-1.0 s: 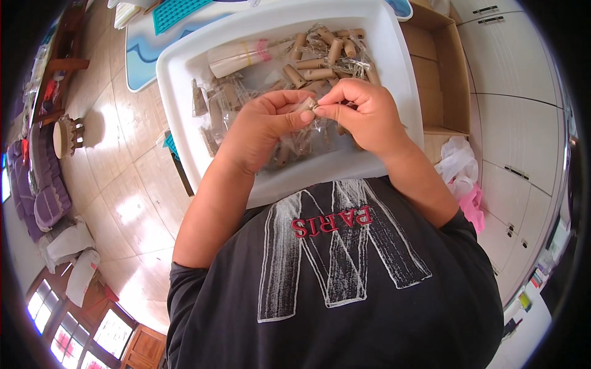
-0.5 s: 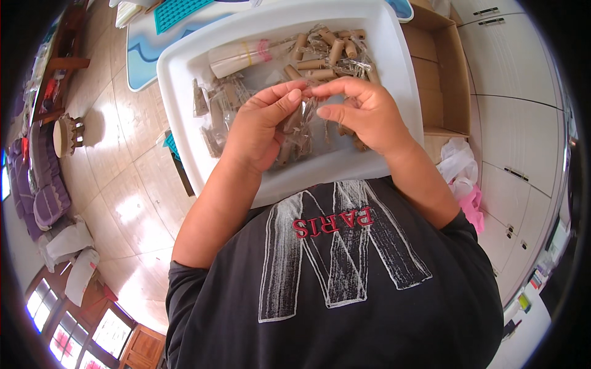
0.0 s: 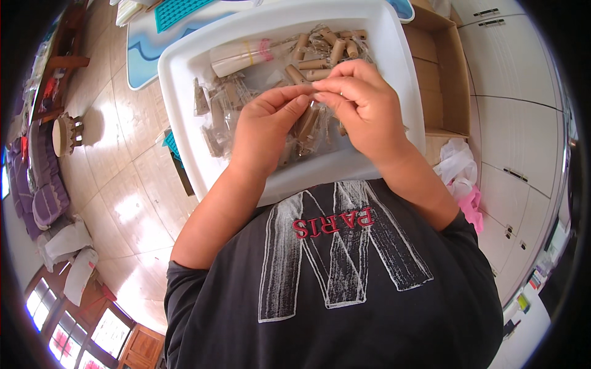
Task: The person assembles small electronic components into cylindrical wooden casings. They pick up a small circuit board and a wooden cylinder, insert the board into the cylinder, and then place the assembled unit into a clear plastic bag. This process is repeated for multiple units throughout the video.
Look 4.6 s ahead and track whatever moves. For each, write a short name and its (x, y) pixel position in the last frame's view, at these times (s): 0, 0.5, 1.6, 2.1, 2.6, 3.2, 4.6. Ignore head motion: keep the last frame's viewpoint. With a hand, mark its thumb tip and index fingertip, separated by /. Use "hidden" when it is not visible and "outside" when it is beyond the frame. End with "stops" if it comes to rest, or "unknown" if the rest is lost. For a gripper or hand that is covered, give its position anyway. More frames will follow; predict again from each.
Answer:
brown wooden cylinder: (306, 121) (303, 122) (311, 117) (311, 120) (311, 119) (309, 122) (322, 95)
small clear plastic bag: (311, 122) (314, 115) (314, 110) (316, 116) (316, 116) (313, 117) (321, 96)
left hand: (303, 96)/(310, 92) (303, 98)/(310, 95) (291, 90)/(292, 91) (294, 93)/(297, 88) (285, 94)/(290, 94) (284, 101)/(290, 104) (313, 113)/(304, 88)
right hand: (326, 93)/(323, 84) (373, 54)/(363, 58) (327, 93)/(327, 98) (327, 90)/(327, 98) (330, 89)/(331, 94) (329, 89)/(327, 92) (324, 103)/(323, 84)

